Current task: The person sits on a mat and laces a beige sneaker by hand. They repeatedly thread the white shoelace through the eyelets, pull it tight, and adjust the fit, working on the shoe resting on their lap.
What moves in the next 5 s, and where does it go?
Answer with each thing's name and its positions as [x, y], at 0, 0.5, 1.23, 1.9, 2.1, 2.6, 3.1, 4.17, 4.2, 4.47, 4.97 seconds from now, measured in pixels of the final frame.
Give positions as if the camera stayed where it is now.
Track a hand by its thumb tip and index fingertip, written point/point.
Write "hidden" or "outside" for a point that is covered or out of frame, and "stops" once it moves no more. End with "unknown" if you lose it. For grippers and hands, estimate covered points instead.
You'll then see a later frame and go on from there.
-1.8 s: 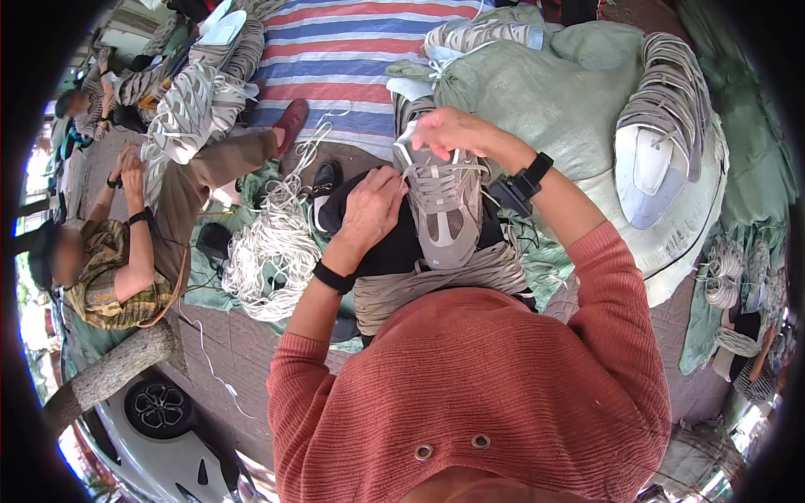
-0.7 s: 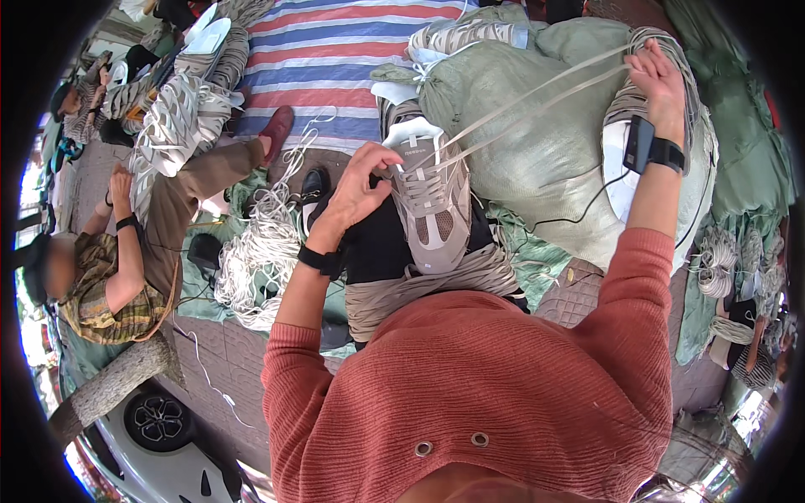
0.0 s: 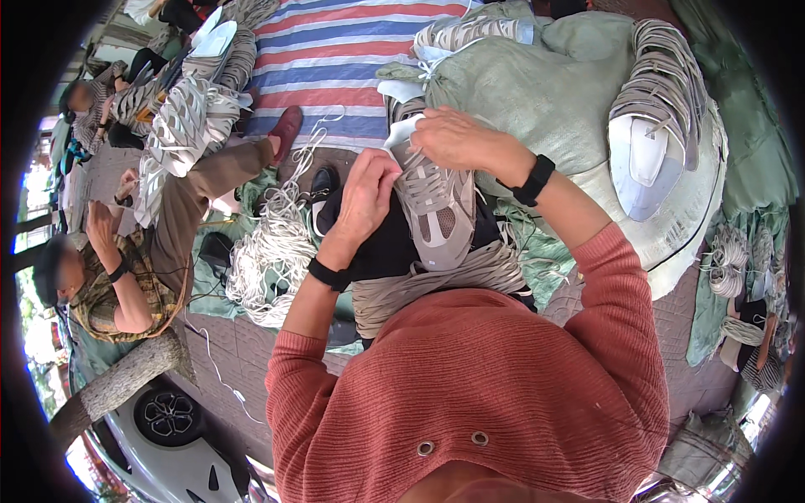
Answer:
off-white flat shoelace: [425, 180] [428, 180] [429, 167] [424, 183] [432, 183] [432, 182] [377, 153] [370, 159] [371, 155] [374, 154] [368, 157]
left hand: [394, 177]/[395, 167] [397, 181]/[395, 173] [391, 161]/[390, 155] [359, 174]/[354, 172] [422, 161]/[421, 157] [427, 172]/[427, 164] [215, 117]/[212, 119] [167, 128]/[171, 136] [166, 130]/[170, 137] [164, 135]/[166, 135] [128, 155]/[135, 145]
right hand: [424, 146]/[425, 146] [424, 165]/[425, 157] [496, 104]/[496, 119] [495, 163]/[491, 166] [450, 172]/[448, 177] [446, 176]/[449, 174] [448, 158]/[438, 140] [439, 187]/[440, 181] [440, 183]/[439, 177] [440, 158]/[440, 149] [427, 183]/[423, 172]

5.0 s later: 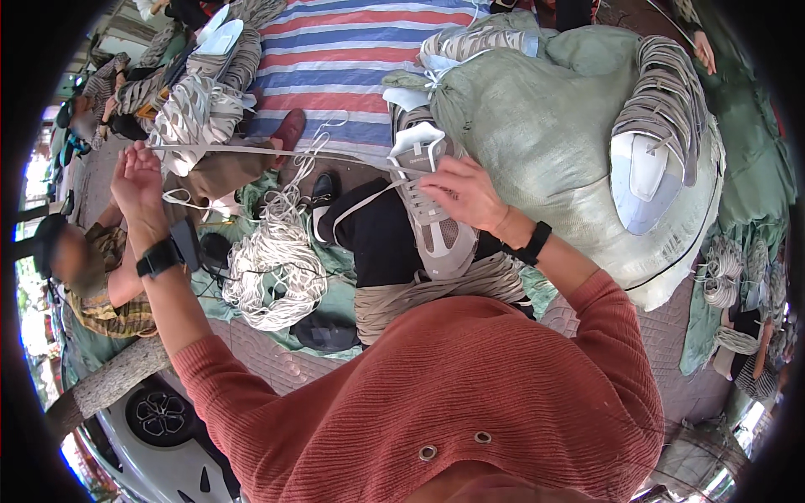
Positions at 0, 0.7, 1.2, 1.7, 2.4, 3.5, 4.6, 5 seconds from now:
off-white flat shoelace: [371, 166] [423, 178] [447, 175] [423, 189] [425, 190] [429, 184] [433, 192] [432, 191]
left hand: [125, 156]/[132, 145] [238, 285]/[237, 279] [369, 188]/[368, 186] [390, 185]/[390, 184] [393, 195]/[389, 192] [405, 161]/[405, 159] [423, 175]/[424, 166] [422, 172]/[420, 169]
right hand: [430, 193]/[427, 182] [549, 115]/[530, 114] [622, 118]/[617, 110] [411, 162]/[406, 163] [415, 166]/[415, 164] [447, 160]/[449, 171] [446, 173]/[450, 188] [446, 162]/[449, 143]

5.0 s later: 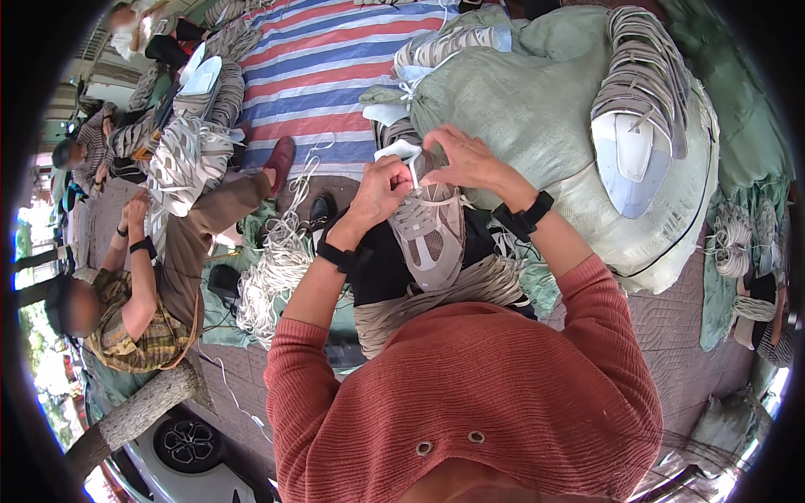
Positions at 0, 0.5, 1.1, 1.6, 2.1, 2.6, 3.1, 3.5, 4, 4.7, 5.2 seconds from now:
off-white flat shoelace: [418, 204] [365, 180] [362, 184] [350, 200] [416, 182] [408, 193] [412, 197] [407, 192] [431, 180] [401, 188] [416, 200]
left hand: [407, 185]/[404, 183] [198, 185]/[197, 187] [217, 170]/[227, 164] [235, 185]/[239, 190] [324, 223]/[328, 219] [376, 198]/[375, 196] [385, 195]/[381, 194] [383, 213]/[379, 203] [382, 186]/[382, 176] [298, 252]/[297, 262] [398, 179]/[396, 176]
right hand: [427, 173]/[429, 154] [425, 169]/[419, 158] [403, 177]/[395, 178] [379, 208]/[378, 206] [534, 127]/[524, 123] [406, 147]/[402, 150] [400, 187]/[394, 183] [407, 151]/[402, 151] [501, 127]/[499, 135] [445, 145]/[443, 151] [435, 159]/[437, 169]

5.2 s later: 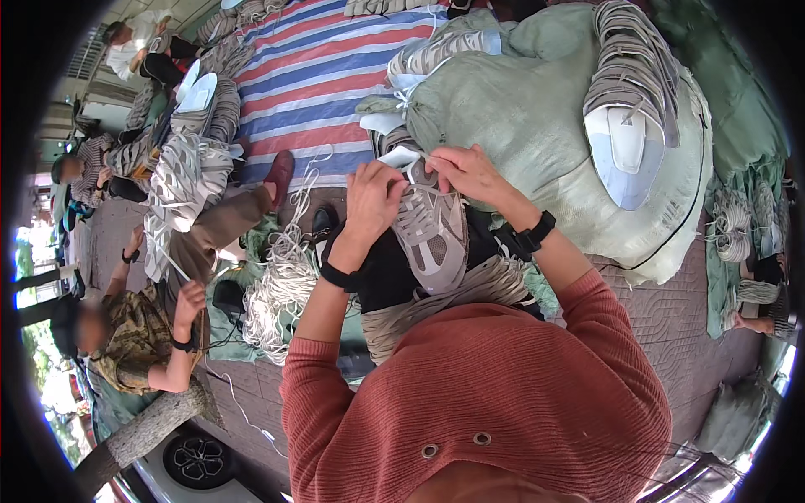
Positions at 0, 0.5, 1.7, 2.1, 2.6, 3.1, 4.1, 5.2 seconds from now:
off-white flat shoelace: [418, 205] [418, 205] [419, 207] [412, 198] [393, 199] [395, 198] [411, 201] [415, 201]
left hand: [399, 186]/[396, 182] [404, 187]/[403, 178] [410, 188]/[411, 179] [369, 173]/[371, 170] [284, 224]/[283, 221] [294, 229]/[291, 223] [388, 204]/[381, 193] [381, 208]/[377, 178]
right hand: [434, 163]/[436, 174] [432, 183]/[432, 187] [430, 182]/[431, 185] [428, 174]/[432, 185] [432, 194]/[412, 176] [420, 193]/[408, 183] [424, 194]/[425, 185] [421, 179]/[418, 164]

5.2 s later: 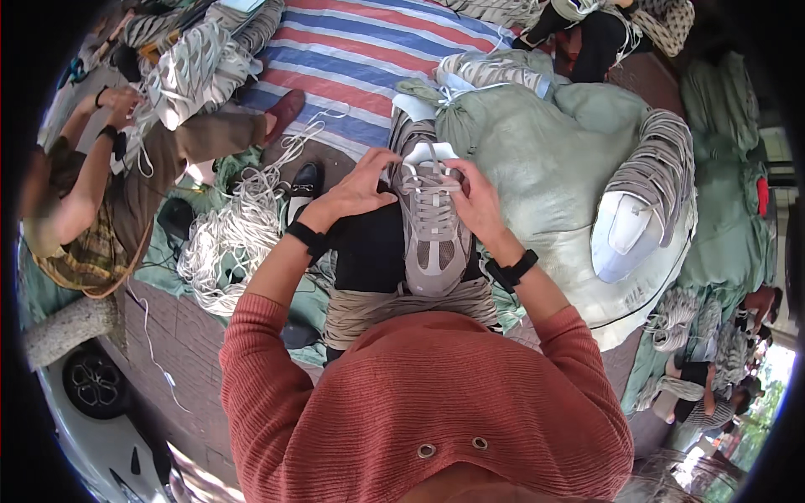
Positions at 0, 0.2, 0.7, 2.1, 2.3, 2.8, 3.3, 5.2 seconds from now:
off-white flat shoelace: [431, 199] [431, 195] [421, 192] [398, 148] [398, 146] [398, 155] [395, 162] [440, 202]
left hand: [395, 191]/[404, 161] [392, 186]/[391, 169] [386, 164]/[384, 162] [387, 65]/[392, 71] [377, 53]/[386, 60] [366, 44]/[384, 45] [352, 56]/[361, 53] [432, 231]/[411, 182]
right hand: [447, 181]/[449, 166] [445, 185]/[450, 163] [436, 189]/[445, 166] [428, 190]/[440, 169] [428, 189]/[440, 169] [444, 194]/[442, 175] [442, 176]/[437, 170] [477, 152]/[466, 143]

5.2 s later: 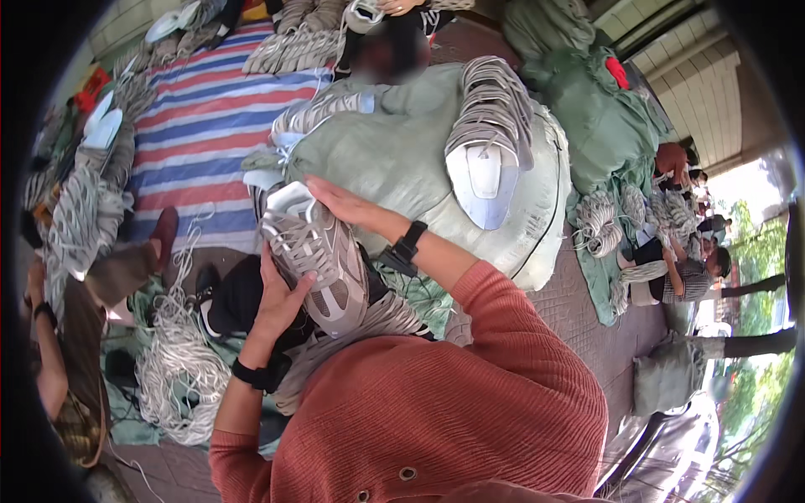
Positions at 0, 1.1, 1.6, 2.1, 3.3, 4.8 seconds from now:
beige sneaker upper: [316, 258] [578, 133] [564, 121] [539, 128] stops
off-white flat shoelace: [303, 245] [560, 108] [560, 105] [534, 104] hidden hidden
bundle of beige sneaker uppers: [320, 113] [320, 113] [320, 113] [320, 113] [320, 113] [300, 121]
left hand: [307, 272]/[273, 241] [241, 245]/[230, 228] [239, 262]/[233, 259] [234, 259]/[231, 259] [221, 286]/[222, 275] [218, 276]/[216, 263]
right hand: [311, 188]/[305, 186] [603, 124]/[608, 121] [561, 110]/[575, 116] [528, 110]/[534, 124] [335, 167]/[331, 170] [326, 127]/[320, 121]

